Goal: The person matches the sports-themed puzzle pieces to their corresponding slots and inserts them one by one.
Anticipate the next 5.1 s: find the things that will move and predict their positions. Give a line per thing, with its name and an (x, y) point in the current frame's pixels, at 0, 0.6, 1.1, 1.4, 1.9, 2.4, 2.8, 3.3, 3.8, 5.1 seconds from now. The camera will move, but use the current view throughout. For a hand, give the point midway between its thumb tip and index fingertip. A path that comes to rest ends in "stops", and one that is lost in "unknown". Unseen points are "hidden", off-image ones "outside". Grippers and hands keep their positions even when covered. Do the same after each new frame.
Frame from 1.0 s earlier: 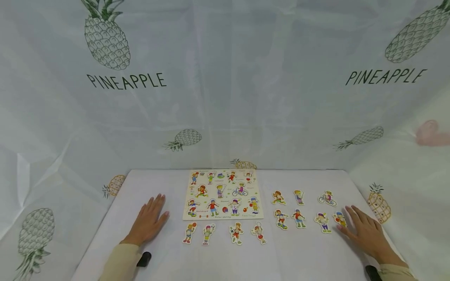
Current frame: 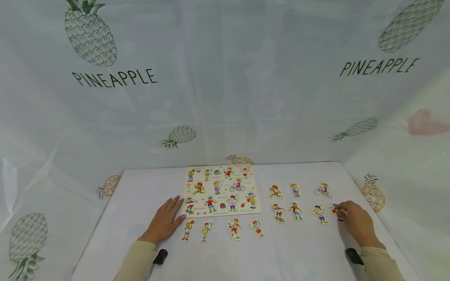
puzzle piece of child in blue cap and yellow shirt: (338, 212) (338, 211) (338, 211) (333, 210) (296, 203) (267, 199) (254, 199) stops
right hand: (342, 215) (344, 215) (342, 214) (337, 212) (299, 203) (268, 200) (257, 200) (252, 202) (252, 202) (257, 231)

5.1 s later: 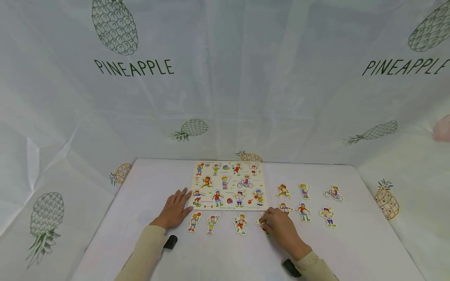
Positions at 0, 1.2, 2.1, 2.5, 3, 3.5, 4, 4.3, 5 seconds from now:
puzzle piece of child in red shorts: (263, 225) (267, 206) (261, 174) (257, 169) stops
right hand: (264, 229) (269, 208) (262, 176) (258, 170) (257, 170) (255, 170) (255, 170) (254, 170) (258, 186)

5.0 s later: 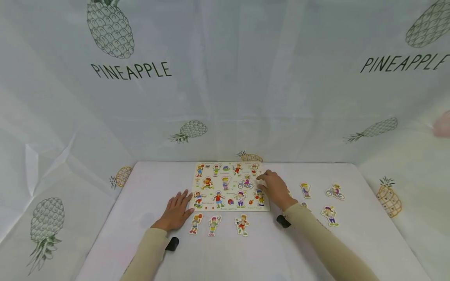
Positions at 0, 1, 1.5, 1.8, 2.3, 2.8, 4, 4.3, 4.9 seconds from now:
soccer player puzzle piece: (242, 225) (241, 226) (241, 222) (244, 202) (242, 182) (241, 174) (238, 170) stops
right hand: (259, 186) (242, 229) (243, 222) (245, 205) (243, 183) (242, 177) (237, 171) (238, 171) (243, 182)

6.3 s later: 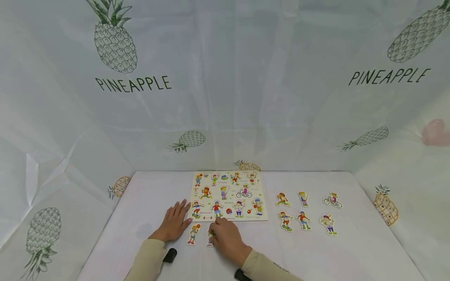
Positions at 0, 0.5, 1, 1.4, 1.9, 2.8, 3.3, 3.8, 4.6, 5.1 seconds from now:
puzzle piece of child in green shirt: (211, 237) (213, 236) (223, 211) (224, 194) (220, 184) (215, 180) stops
right hand: (210, 243) (212, 241) (221, 215) (223, 196) (218, 186) (213, 182) (212, 182) (206, 197) (192, 240) (191, 239)

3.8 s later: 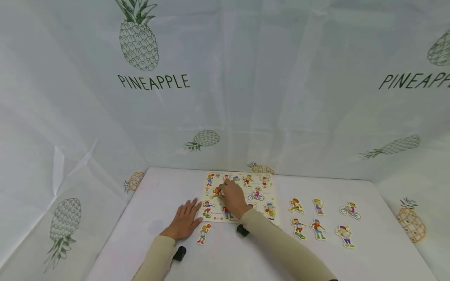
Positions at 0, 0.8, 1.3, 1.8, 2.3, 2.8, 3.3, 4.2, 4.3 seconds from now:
basketball player puzzle piece: (203, 234) (203, 234) (202, 235) (203, 235) (204, 234) (216, 206) (217, 186) (210, 180) (210, 180)
right hand: (218, 197) (203, 240) (202, 238) (203, 236) (204, 235) (215, 208) (217, 188) (212, 182) (213, 181)

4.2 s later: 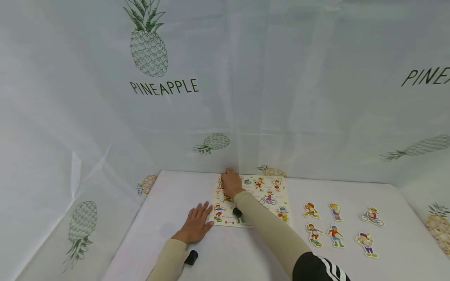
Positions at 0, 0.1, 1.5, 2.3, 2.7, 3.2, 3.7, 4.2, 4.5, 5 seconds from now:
running child puzzle piece: (311, 210) (311, 210) (311, 210) (311, 210) (310, 206) (310, 206) (310, 206) (309, 206) (301, 202) (262, 197)
right hand: (223, 185) (223, 184) (250, 190) (308, 204) (313, 209) (312, 209) (313, 209) (315, 209) (305, 203) (263, 201)

